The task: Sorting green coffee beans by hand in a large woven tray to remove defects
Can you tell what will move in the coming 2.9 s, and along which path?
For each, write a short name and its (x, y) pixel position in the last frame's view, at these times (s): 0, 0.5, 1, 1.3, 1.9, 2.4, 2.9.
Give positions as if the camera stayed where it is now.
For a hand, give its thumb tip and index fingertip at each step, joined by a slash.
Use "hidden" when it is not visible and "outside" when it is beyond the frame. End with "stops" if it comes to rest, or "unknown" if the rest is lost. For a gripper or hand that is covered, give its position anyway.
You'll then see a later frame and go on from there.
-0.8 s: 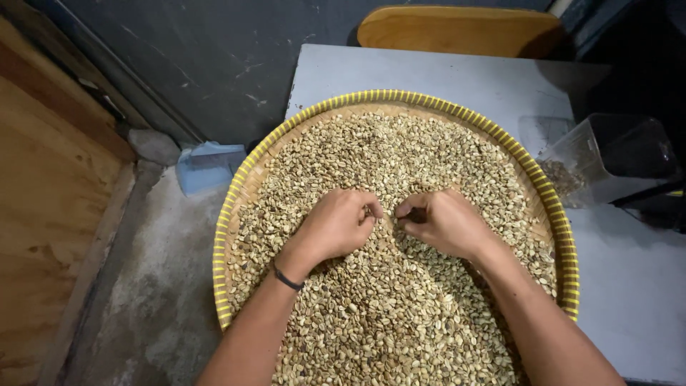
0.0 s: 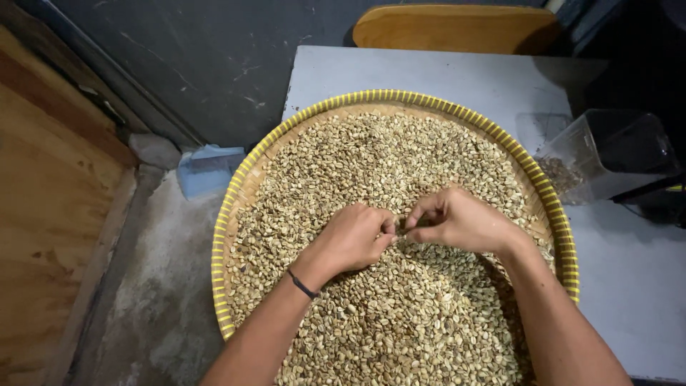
small handful of defective coffee beans: hidden hidden hidden (349, 197) (354, 193) (346, 190) (338, 188)
dark coffee bean: (403, 224) (425, 193) hidden hidden hidden hidden hidden
left hand: (387, 245)/(386, 246) (389, 243)/(382, 240) (384, 236)/(376, 247) (350, 179)/(355, 185) (360, 211)/(365, 206) (366, 205)/(365, 209) (343, 166)/(348, 174)
right hand: (411, 242)/(409, 240) (434, 209)/(431, 207) (407, 215)/(398, 206) (407, 223)/(403, 216) (412, 199)/(410, 207) (405, 206)/(392, 213) (400, 224)/(399, 224)

